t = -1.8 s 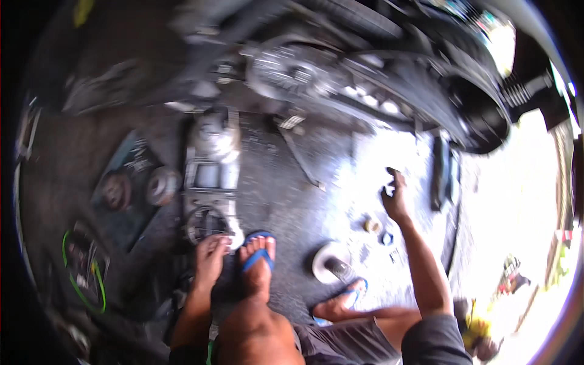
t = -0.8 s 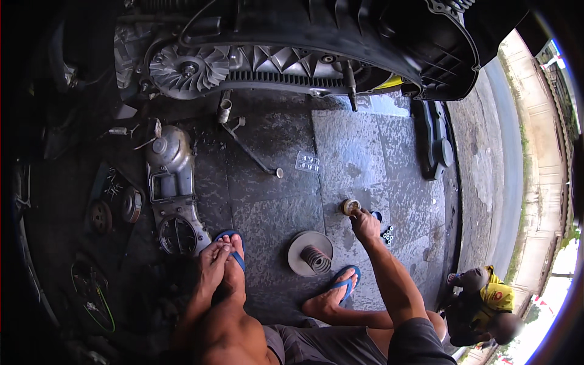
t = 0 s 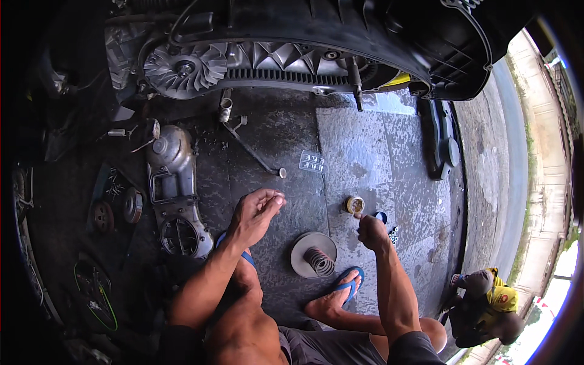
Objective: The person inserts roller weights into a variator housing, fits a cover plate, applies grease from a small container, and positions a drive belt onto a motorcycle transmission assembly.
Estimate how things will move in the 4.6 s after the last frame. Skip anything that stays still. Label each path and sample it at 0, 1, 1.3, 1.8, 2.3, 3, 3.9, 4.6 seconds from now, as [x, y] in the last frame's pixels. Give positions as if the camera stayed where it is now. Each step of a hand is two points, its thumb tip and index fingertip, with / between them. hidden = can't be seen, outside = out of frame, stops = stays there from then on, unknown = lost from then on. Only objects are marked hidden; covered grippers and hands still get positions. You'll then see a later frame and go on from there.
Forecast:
left hand: [278, 198]/[282, 197] [356, 95]/[370, 106] [361, 91]/[369, 102] [365, 91]/[369, 105] [361, 98]/[371, 115] [306, 176]/[315, 182] [225, 253]/[226, 247] [152, 245]/[150, 242]
right hand: [361, 217]/[359, 217] [375, 82]/[358, 73] [372, 75]/[359, 80] [376, 79]/[365, 81] [374, 75]/[369, 80] [385, 85]/[378, 77] [388, 109]/[387, 87] [425, 224]/[425, 210]

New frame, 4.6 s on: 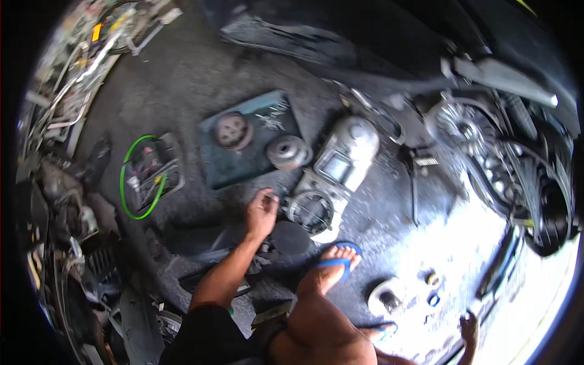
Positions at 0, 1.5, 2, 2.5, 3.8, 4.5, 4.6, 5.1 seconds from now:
dark grey rag: [264, 255] [264, 255] [252, 254] [262, 256] [360, 236] [349, 237] [344, 242] [288, 248]
left hand: [271, 199]/[269, 195] [291, 277]/[290, 272] [262, 263]/[247, 249] [268, 266]/[256, 260] [338, 226]/[345, 227] [345, 240]/[348, 240] [339, 237]/[346, 235] [295, 254]/[287, 245]
right hand: [461, 316]/[466, 307] [468, 288]/[462, 291] [461, 284]/[467, 270] [451, 288]/[462, 274] [341, 270]/[339, 249] [347, 253]/[344, 244] [344, 257]/[342, 246] [354, 278]/[362, 272]

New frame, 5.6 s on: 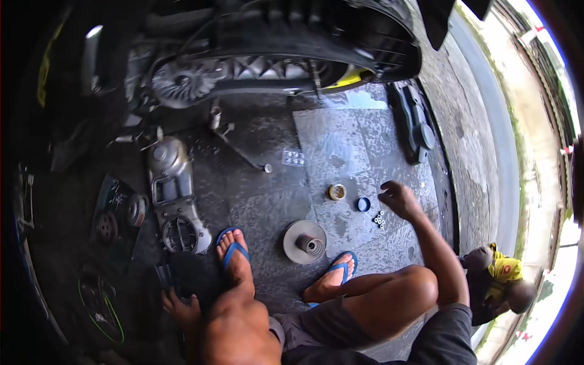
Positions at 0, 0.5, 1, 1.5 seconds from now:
small blue plastic lid: [363, 204] [357, 206] [355, 205] [348, 198]
left hand: [191, 300]/[170, 289] [211, 271]/[197, 255] [219, 251]/[216, 238] [217, 248]/[213, 237]
right hand: [379, 197]/[383, 189] [352, 215]/[363, 197] [351, 210]/[362, 199] [347, 208]/[356, 196]

